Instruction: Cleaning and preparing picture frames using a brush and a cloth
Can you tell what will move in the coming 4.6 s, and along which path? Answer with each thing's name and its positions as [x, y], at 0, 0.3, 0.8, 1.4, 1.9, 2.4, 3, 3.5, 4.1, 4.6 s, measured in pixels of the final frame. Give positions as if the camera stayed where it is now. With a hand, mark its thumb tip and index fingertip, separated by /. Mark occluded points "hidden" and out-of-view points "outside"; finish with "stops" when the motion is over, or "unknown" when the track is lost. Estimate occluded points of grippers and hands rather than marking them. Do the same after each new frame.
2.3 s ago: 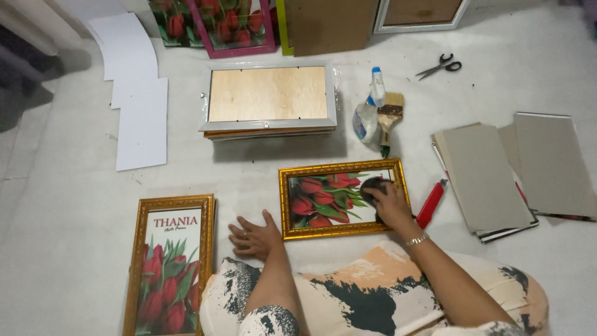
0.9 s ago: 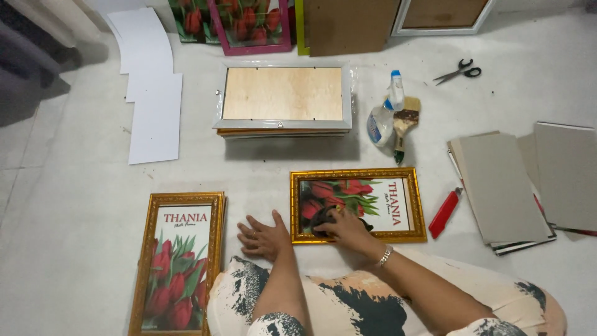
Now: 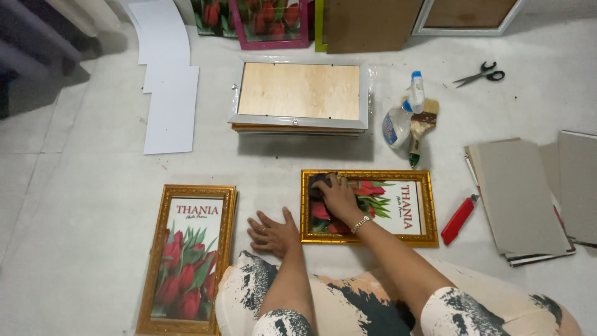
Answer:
gold picture frame with tulip print: [368, 207] [368, 207] [368, 207] [368, 207] [369, 212] [367, 212] [373, 221] [367, 224] [370, 228] [367, 216]
black and yellow cloth: [323, 187] [321, 213] [321, 185] [392, 206] [394, 221] [434, 233] [396, 246] [338, 253] [326, 250] [425, 242]
left hand: [284, 210]/[258, 213] [285, 208]/[258, 213] [285, 209]/[258, 213] [284, 212]/[259, 216] [316, 234]/[301, 227] [317, 235]/[310, 228] [305, 235]/[314, 230] [296, 231]/[304, 224] [282, 238]/[314, 238] [299, 223]/[309, 227]
right hand: [326, 195]/[318, 185] [323, 234]/[316, 222] [320, 196]/[310, 185] [379, 210]/[383, 194] [398, 238]/[382, 223] [431, 242]/[427, 223] [387, 258]/[388, 239] [338, 272]/[328, 261] [317, 268]/[310, 261] [420, 255]/[416, 251]

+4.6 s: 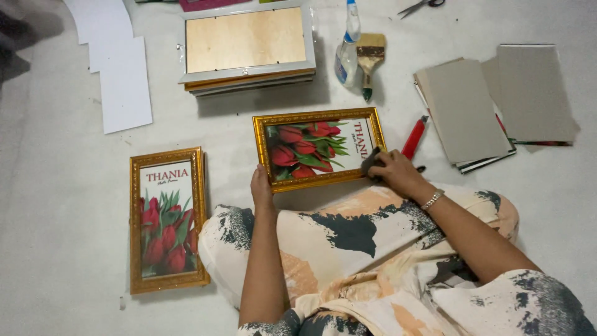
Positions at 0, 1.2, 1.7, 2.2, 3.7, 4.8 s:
black and yellow cloth: [378, 164] [387, 164] [364, 116] [359, 114] [285, 147] [331, 167]
left hand: [258, 164]/[271, 169] [255, 162]/[266, 164] [258, 161]/[267, 160] [257, 162]/[267, 159] [243, 162]/[270, 154] [246, 162]/[270, 155]
right hand: [374, 177]/[371, 174] [384, 162]/[391, 152] [353, 111]/[355, 103] [350, 118]/[348, 106] [271, 153]/[265, 151] [329, 193]/[321, 180]

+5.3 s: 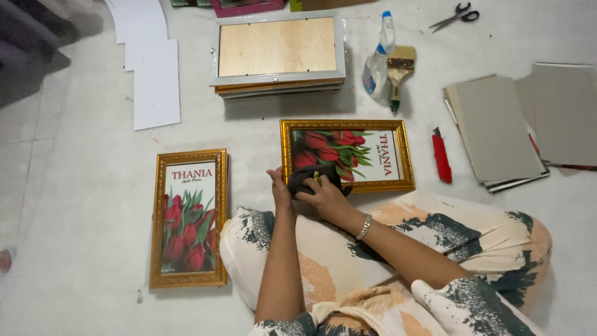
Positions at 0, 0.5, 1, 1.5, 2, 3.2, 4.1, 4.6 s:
black and yellow cloth: [314, 181] [408, 174] [407, 135] [339, 127] [390, 128] [388, 145] [388, 156] [367, 145]
left hand: [266, 168]/[292, 163] [280, 164]/[289, 165] [285, 164]/[293, 167] [284, 165]/[293, 168] [287, 165]/[294, 165] [275, 165]/[294, 162] [278, 168]/[291, 169] [282, 167]/[289, 168]
right hand: [306, 196]/[300, 196] [407, 177]/[403, 165] [396, 131]/[404, 120] [323, 130]/[316, 115] [373, 125]/[372, 115] [369, 145]/[375, 134] [368, 159]/[371, 145] [351, 157]/[347, 143]

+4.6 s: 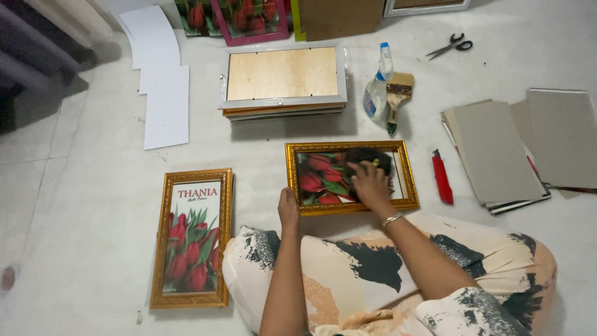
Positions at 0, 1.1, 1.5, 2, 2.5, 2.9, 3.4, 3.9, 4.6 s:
gold picture frame with tulip print: [352, 177] [349, 179] [348, 179] [348, 180] [328, 169] [342, 171] [340, 166] [326, 165] [284, 79]
black and yellow cloth: [369, 166] [317, 173] [396, 171] [417, 180] [433, 184] [443, 177] stops
left hand: [287, 185]/[294, 187] [282, 185]/[292, 187] [300, 188]/[296, 192] [306, 191]/[299, 193] [284, 194]/[279, 194] [284, 194]/[282, 194] [268, 192]/[273, 188] [250, 195]/[255, 190] [218, 99]/[209, 100]
right hand: [353, 177]/[350, 163] [300, 188]/[299, 172] [385, 177]/[381, 167] [410, 188]/[408, 174] [413, 178]/[414, 171] [411, 166]/[405, 165] [411, 165]/[404, 167] [395, 156]/[389, 159] [337, 64]/[336, 70]

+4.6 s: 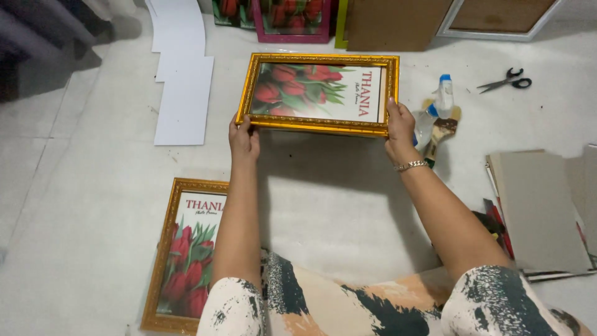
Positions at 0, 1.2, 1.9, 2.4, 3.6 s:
gold picture frame with tulip print: [320, 93] [330, 84] [345, 73] stops
gold picture frame with tulip print: [193, 254] [193, 254] [207, 228] [215, 227] [304, 213]
left hand: [247, 112]/[236, 109] [269, 117]/[244, 106] [217, 294]/[204, 290] [211, 295]/[187, 308] [235, 256]/[220, 247]
right hand: [391, 98]/[386, 104] [388, 111]/[402, 106] [319, 214]/[317, 210] [246, 178]/[249, 161] [387, 223]/[384, 220]

